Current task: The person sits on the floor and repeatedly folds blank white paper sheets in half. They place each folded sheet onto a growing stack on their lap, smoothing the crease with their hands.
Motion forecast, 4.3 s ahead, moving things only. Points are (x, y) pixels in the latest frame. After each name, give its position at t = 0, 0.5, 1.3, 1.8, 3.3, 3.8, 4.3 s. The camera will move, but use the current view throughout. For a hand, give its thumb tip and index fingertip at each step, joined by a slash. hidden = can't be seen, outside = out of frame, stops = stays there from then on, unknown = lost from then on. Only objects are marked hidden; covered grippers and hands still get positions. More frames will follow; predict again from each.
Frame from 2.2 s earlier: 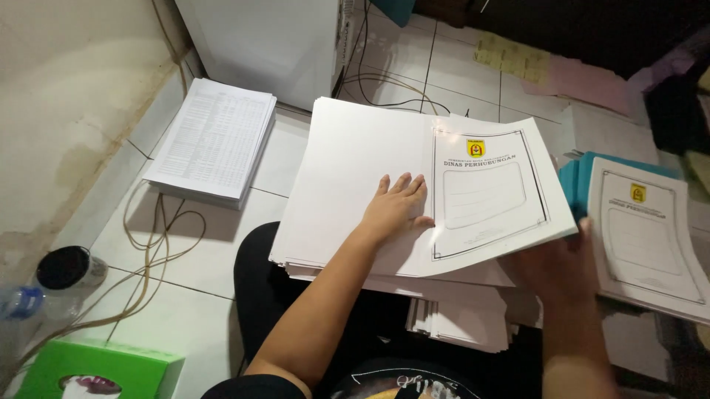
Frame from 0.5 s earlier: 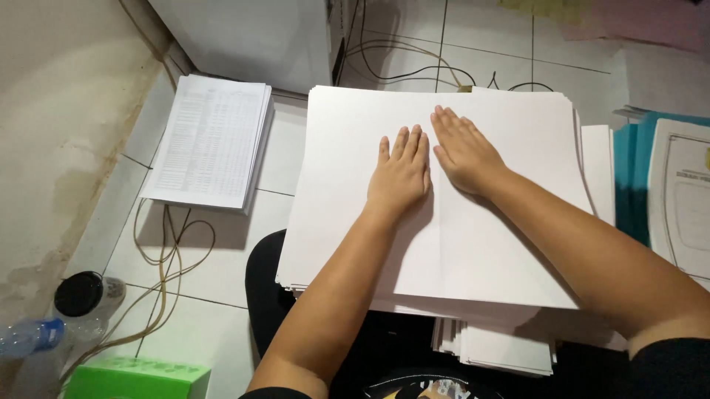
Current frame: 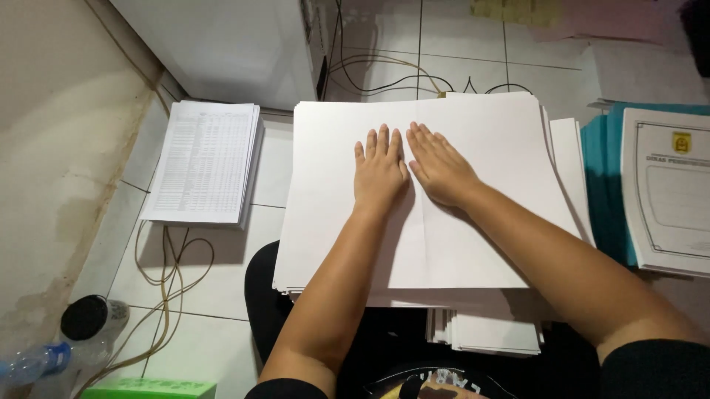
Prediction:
left hand: (399, 162)/(396, 133) (436, 248)/(436, 216) (435, 102)/(415, 82) (443, 205)/(431, 176) (431, 231)/(428, 196) (428, 226)/(422, 192) (429, 230)/(421, 194)
right hand: (409, 162)/(408, 136) (494, 230)/(522, 206) (501, 231)/(518, 207) (504, 232)/(536, 207) (473, 164)/(505, 141) (532, 269)/(561, 242) (633, 232)/(636, 230)

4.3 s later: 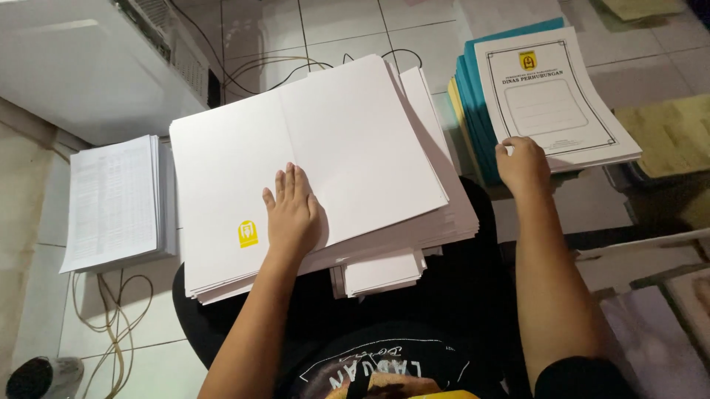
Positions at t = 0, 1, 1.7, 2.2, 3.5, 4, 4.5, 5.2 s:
white printed folder with yellow emblem: (300, 166) (234, 188) (234, 188) (234, 188) (234, 188) hidden hidden hidden
white printed folder with yellow emblem: (546, 102) (501, 58) (347, 152) (348, 157) (341, 127) (288, 177) (288, 169) (287, 171)
left hand: (312, 199)/(299, 169) (304, 195)/(298, 170) (314, 200)/(300, 174) (319, 215)/(306, 177) (305, 208)/(304, 176) (85, 248)/(50, 202) (287, 190)/(279, 163) (279, 191)/(273, 165)
right hand: (497, 148)/(503, 146) (497, 93)/(498, 82) (415, 186)/(437, 166) (410, 193)/(435, 166) (363, 180)/(356, 168) (311, 215)/(304, 191) (312, 209)/(303, 181) (279, 144)/(275, 121)

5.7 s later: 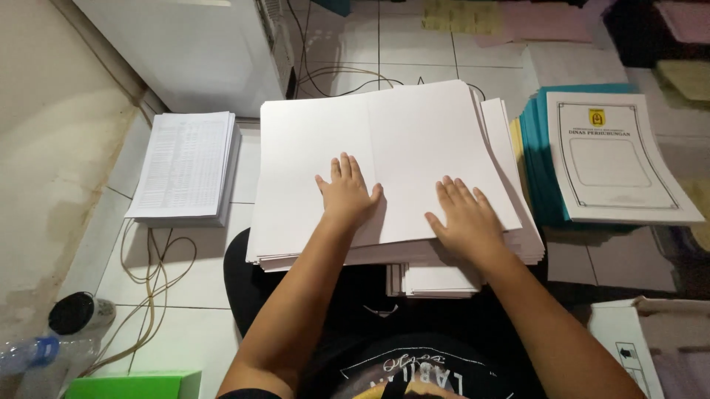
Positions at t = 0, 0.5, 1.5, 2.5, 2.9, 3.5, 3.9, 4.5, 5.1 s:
white printed folder with yellow emblem: (375, 166) (381, 166) (373, 164) (314, 176) stops
white printed folder with yellow emblem: (612, 157) (612, 157) (609, 157) (607, 111) (424, 157) (435, 157) (436, 162) (435, 162) (434, 156)
left hand: (378, 185)/(353, 162) (372, 112)/(357, 98) (383, 176)/(375, 151) (378, 178)/(381, 158) (384, 162)/(387, 158) (364, 157)/(355, 137) (369, 173)/(372, 162) (386, 193)/(378, 162) (387, 192)/(376, 158)
right hand: (425, 216)/(438, 188) (446, 219)/(456, 193) (561, 200)/(586, 192) (617, 134)/(616, 135) (368, 235)/(373, 220) (491, 188)/(499, 160) (494, 185)/(500, 156) (491, 182)/(498, 157) (498, 151)/(481, 146)

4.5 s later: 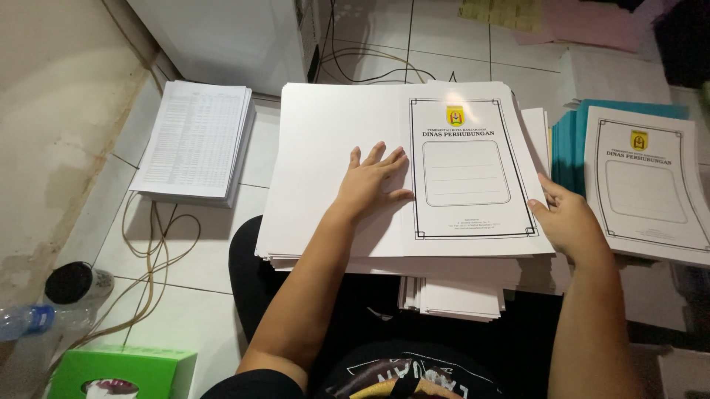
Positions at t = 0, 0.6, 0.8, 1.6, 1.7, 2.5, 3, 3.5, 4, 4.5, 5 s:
white printed folder with yellow emblem: (468, 170) (468, 164) (474, 161) (412, 173) (412, 174) (394, 171) (390, 171) (399, 177) (403, 170) (407, 171) (406, 177)
left hand: (412, 197)/(406, 161) (413, 195)/(404, 156) (416, 194)/(405, 158) (286, 137)/(335, 134) (244, 145)/(295, 143) (381, 174)/(376, 150) (376, 172)/(371, 147) (393, 191)/(383, 164) (417, 145)/(406, 121) (409, 116)/(400, 94) (409, 191)/(407, 164)
right hand: (532, 202)/(541, 175) (549, 173)/(528, 163) (501, 188)/(488, 182) (400, 220)/(401, 196) (401, 224)/(400, 199) (400, 164)/(400, 138) (388, 128)/(391, 105) (455, 226)/(475, 199) (473, 218)/(492, 194) (476, 217)/(493, 193) (466, 262)/(468, 216)

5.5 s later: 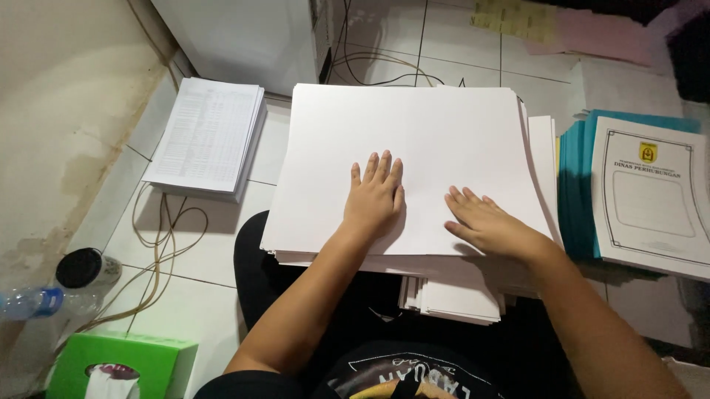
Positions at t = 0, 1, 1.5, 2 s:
left hand: (400, 188)/(400, 162) (410, 189)/(410, 165) (429, 150)/(417, 123) (424, 146)/(415, 121)
right hand: (440, 222)/(441, 196) (460, 210)/(462, 184) (472, 217)/(476, 188) (511, 221)/(501, 215)

